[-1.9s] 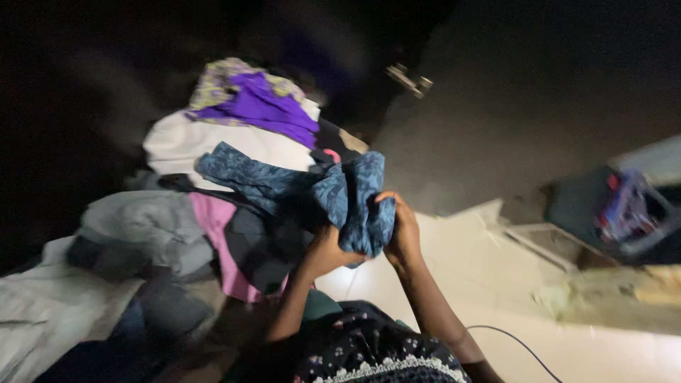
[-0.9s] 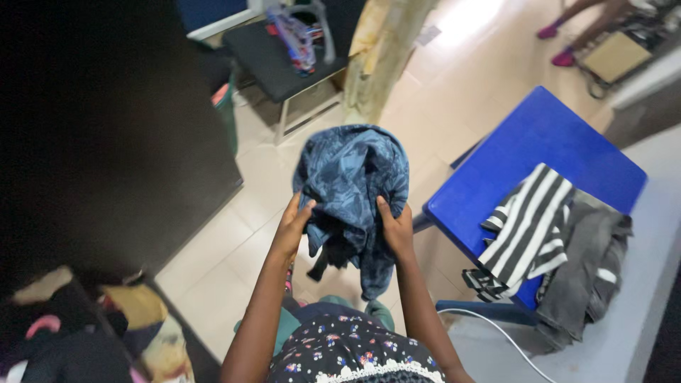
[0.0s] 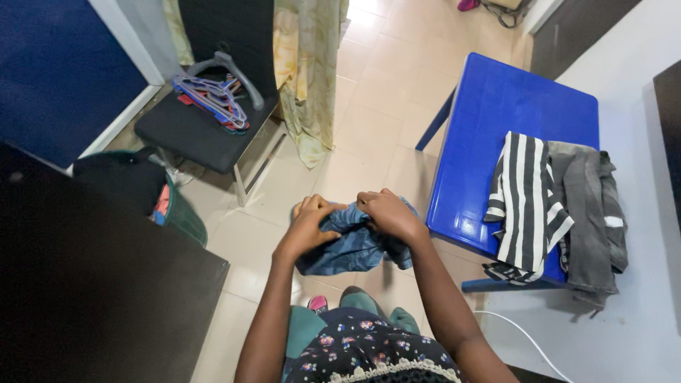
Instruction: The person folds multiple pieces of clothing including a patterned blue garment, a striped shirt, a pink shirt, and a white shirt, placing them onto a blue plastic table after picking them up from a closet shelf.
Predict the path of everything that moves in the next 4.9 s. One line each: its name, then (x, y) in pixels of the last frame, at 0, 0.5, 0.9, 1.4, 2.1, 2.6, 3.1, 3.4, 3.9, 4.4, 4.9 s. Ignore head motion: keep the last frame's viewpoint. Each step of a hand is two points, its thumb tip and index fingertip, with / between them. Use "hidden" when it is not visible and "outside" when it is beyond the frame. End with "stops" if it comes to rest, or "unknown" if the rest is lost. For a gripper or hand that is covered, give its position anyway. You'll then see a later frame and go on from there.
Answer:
blue leaf-patterned garment: (349, 243) (372, 152) (391, 98) (403, 68) (435, 8) outside (500, 2) outside (536, 14) (582, 61) (562, 92)
left hand: (337, 241)/(343, 207) (349, 146)/(348, 134) (385, 93)/(394, 69) (394, 49)/(398, 43) (439, 7)/(438, 9) (477, 2)/outside outside outside (529, 14)/(513, 28) (573, 48)/(565, 68) (536, 81)/(531, 91)
right hand: (366, 223)/(363, 215) (399, 145)/(383, 125) (407, 112)/(410, 82) (411, 66)/(419, 57) (438, 35)/(455, 30) outside/(505, 5) (506, 25)/(512, 32) (522, 18)/(525, 25) (548, 30)/(550, 37) (571, 70)/(572, 79) (542, 98)/(542, 114)

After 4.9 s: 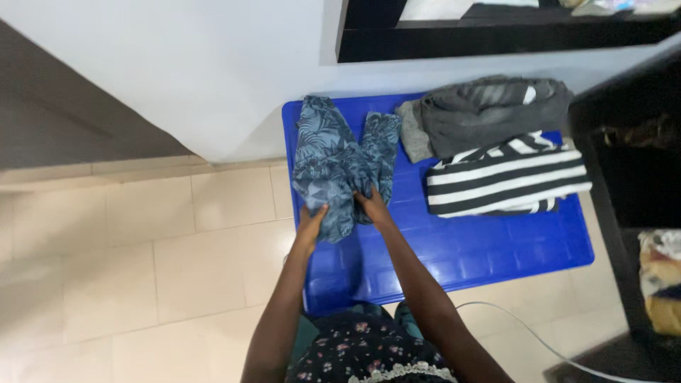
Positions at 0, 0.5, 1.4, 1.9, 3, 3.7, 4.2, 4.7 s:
black and white striped shirt: (507, 179) (507, 179) (507, 179) (500, 178) (442, 223) (428, 218) (430, 231) (402, 238)
left hand: (327, 206)/(314, 198) (315, 207)/(294, 192) (332, 202)/(334, 196) (407, 218)/(406, 214) (465, 196)/(446, 193) (404, 235)/(419, 198) (401, 256)/(405, 217) (403, 245)/(391, 208)
right hand: (352, 189)/(360, 178) (361, 196)/(388, 181) (415, 218)/(426, 215) (460, 191)/(455, 197) (445, 223)/(439, 194) (466, 224)/(457, 207) (480, 222)/(466, 215) (440, 206)/(437, 190)

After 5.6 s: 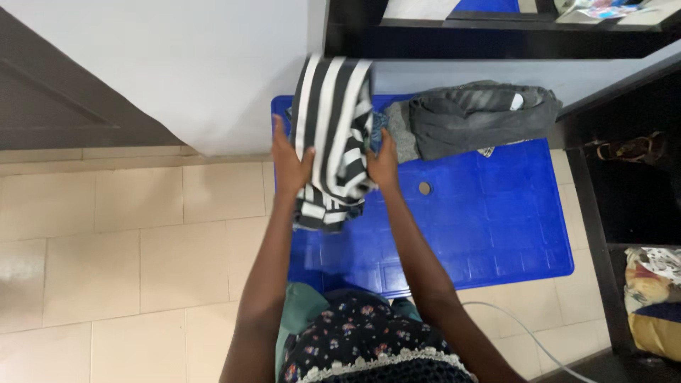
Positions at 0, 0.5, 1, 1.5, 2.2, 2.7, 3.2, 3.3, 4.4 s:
black and white striped shirt: (333, 140) (332, 155) (332, 155) (333, 154) (333, 154) (333, 154) hidden hidden hidden
left hand: (317, 149)/(278, 118) (329, 192)/(327, 172) (326, 206)/(327, 183) (312, 234)/(322, 230) (507, 356)/(509, 315) outside outside outside outside
right hand: (372, 145)/(382, 126) (330, 185)/(340, 162) (354, 185)/(355, 164) (356, 236)/(345, 230) (516, 362)/(506, 312) outside outside outside outside

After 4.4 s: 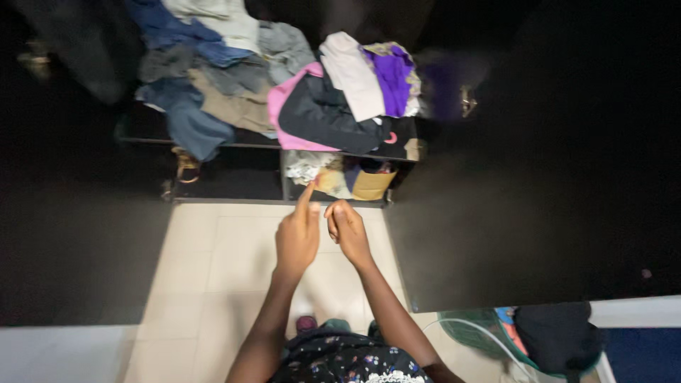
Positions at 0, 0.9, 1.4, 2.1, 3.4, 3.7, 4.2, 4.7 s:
black garment: (325, 117) (325, 117) (325, 117) (325, 117) (325, 94) (340, 95) (363, 149) (381, 168)
left hand: (316, 204)/(310, 180) (325, 88)/(310, 68) (314, 84)/(314, 91) (314, 86)/(316, 98) (320, 75)/(327, 74) (315, 86)/(313, 88) (335, 108)/(341, 105) (364, 137)/(365, 134)
right hand: (340, 207)/(326, 214) (334, 96)/(336, 95) (333, 105)/(331, 105) (335, 87)/(339, 92) (311, 74)/(311, 65) (344, 84)/(343, 89) (377, 135)/(374, 140) (384, 156)/(404, 150)

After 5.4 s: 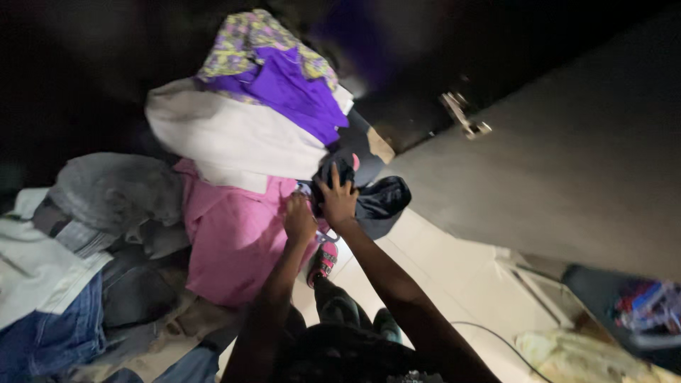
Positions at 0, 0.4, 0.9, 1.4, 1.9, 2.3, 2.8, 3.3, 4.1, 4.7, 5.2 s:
black garment: (362, 197) (357, 189) (355, 182) (356, 180) (346, 182) (329, 175) (339, 204) (317, 200) (273, 214) (284, 218) (277, 229)
lavender plastic hanger: (319, 226) (315, 217) (311, 216) (305, 227) (290, 239) (274, 229) (278, 246) (247, 253) (210, 251) (176, 254) (196, 242)
thin blue wire hanger: hidden hidden hidden (303, 192) (299, 204) (291, 205) (281, 207) (269, 209) (224, 196) (181, 183) (221, 234)
left hand: (306, 211)/(300, 192) (303, 201)/(298, 189) (305, 200)/(294, 191) (310, 219)/(293, 204) (299, 234)/(290, 217) (281, 235)/(276, 218) (289, 240)/(282, 226) (260, 248)/(259, 234) (224, 246)/(219, 219) (198, 238)/(200, 235) (211, 229)/(211, 225)
right hand: (323, 206)/(316, 174) (316, 191)/(315, 175) (326, 155)/(327, 149) (314, 167)/(314, 159) (301, 167)/(302, 163) (327, 144)/(333, 141) (359, 172)/(366, 169) (351, 166)/(359, 162) (299, 179)/(297, 171) (310, 188)/(313, 189) (303, 201)/(299, 193)

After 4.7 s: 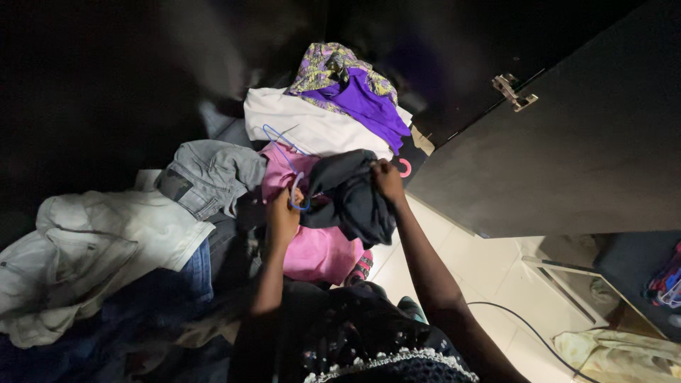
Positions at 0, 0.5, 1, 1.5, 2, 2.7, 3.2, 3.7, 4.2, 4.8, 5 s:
black garment: (349, 196) (362, 189) (368, 184) (372, 190) (373, 185) (362, 175) (354, 174) (349, 163) (326, 173) (393, 190) (405, 200)
lavender plastic hanger: (295, 200) (302, 196) (299, 218) (306, 215) hidden hidden hidden hidden (293, 243) stops
thin blue wire hanger: (285, 151) (310, 200) (308, 185) (296, 143) (301, 148) (311, 191) (361, 145) (409, 100) (371, 112) (320, 129) (320, 129)
left hand: (296, 199)/(298, 196) (300, 196)/(301, 192) (318, 193)/(313, 189) (302, 178)/(313, 187) (315, 176)/(307, 178) (320, 192)/(313, 190) (309, 185)/(307, 182) (295, 173)/(288, 160) (264, 190)/(254, 172) (346, 195)/(348, 180) (373, 205)/(372, 185)
right hand: (375, 164)/(376, 167) (390, 158)/(386, 152) (408, 149)/(404, 134) (398, 158)/(395, 145) (406, 156)/(403, 141) (394, 137)/(393, 125) (364, 142)/(359, 123) (370, 125)/(370, 106) (363, 135)/(355, 116) (407, 186)/(399, 168) (440, 191)/(435, 174)

